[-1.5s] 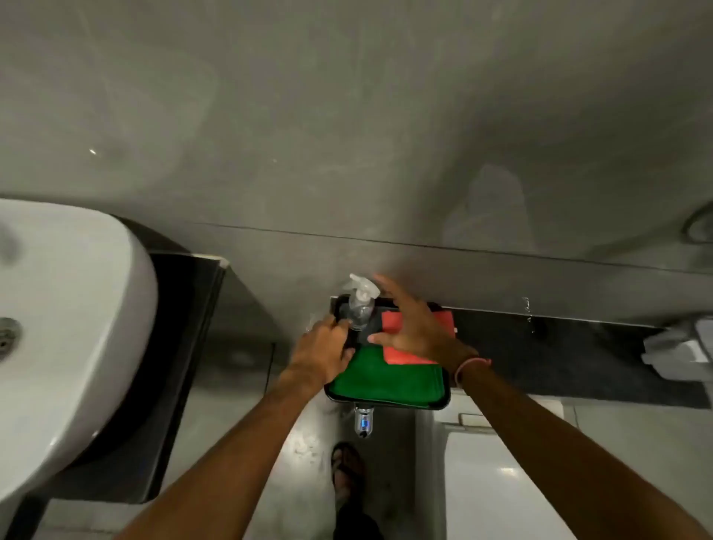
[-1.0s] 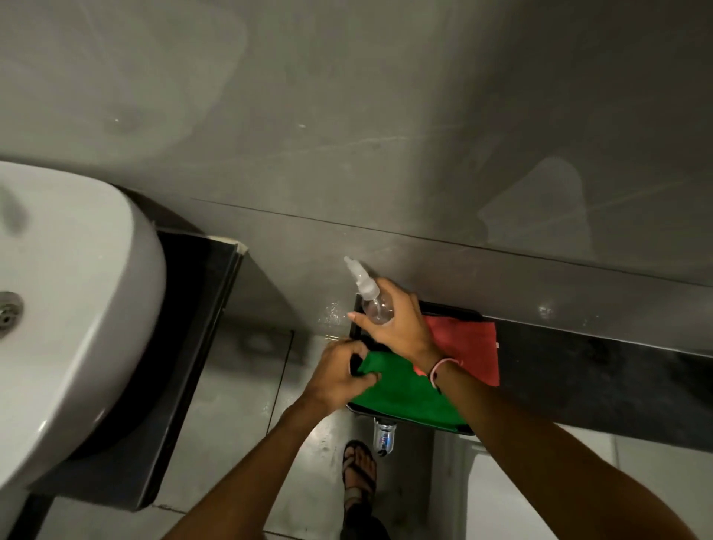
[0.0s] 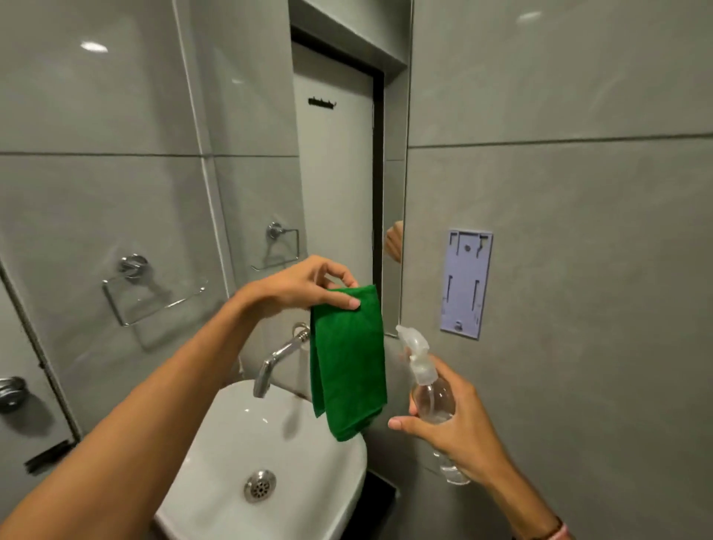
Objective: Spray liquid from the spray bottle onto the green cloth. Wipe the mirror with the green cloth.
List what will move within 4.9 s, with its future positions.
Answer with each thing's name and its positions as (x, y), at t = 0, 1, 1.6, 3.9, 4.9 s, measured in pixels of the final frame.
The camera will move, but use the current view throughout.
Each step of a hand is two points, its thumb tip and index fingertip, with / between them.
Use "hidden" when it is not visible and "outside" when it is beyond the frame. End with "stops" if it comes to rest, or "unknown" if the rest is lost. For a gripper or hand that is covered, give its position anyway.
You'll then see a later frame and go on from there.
clear spray bottle: (432, 399) (422, 418) (470, 497) hidden hidden
green cloth: (349, 360) (351, 348) (388, 363) (316, 38) (235, 125)
left hand: (357, 306)/(355, 302) (361, 290)/(363, 284) (397, 310)/(395, 301) outside (229, 99)/(211, 77)
right hand: (388, 426)/(400, 367) (379, 437)/(394, 393) (431, 506)/(448, 466) (416, 46)/outside (428, 22)/outside

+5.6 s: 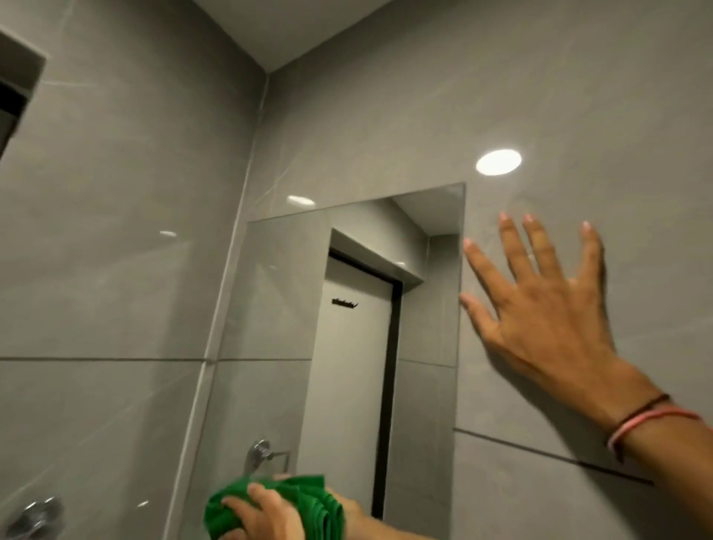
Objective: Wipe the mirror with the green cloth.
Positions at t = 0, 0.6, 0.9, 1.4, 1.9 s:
green cloth: (325, 333) (417, 318) outside (401, 458) (542, 242)
right hand: (470, 293)/(480, 235) (484, 286)/(506, 218) (477, 290)/(503, 219) (499, 280)/(514, 228) (559, 160)/(582, 146)

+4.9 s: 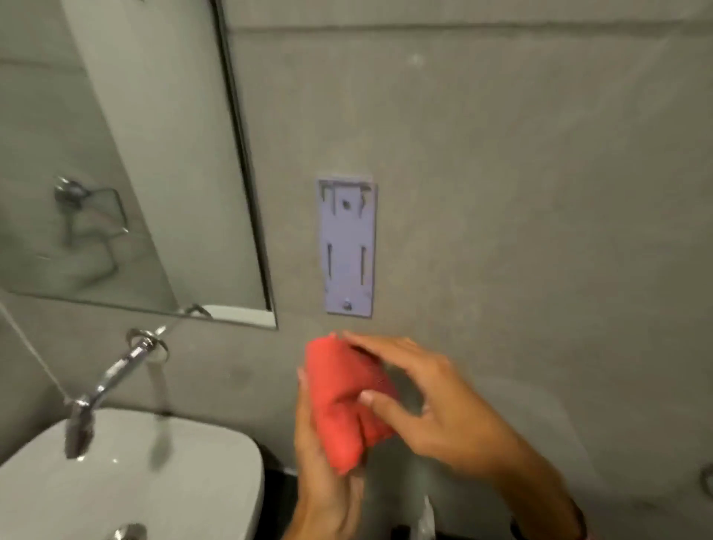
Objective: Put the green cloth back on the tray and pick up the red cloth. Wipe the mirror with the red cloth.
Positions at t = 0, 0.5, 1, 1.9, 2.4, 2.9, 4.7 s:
red cloth: (348, 401) outside outside outside outside (27, 271) hidden
right hand: (362, 390)/(346, 335) outside outside outside outside outside unknown

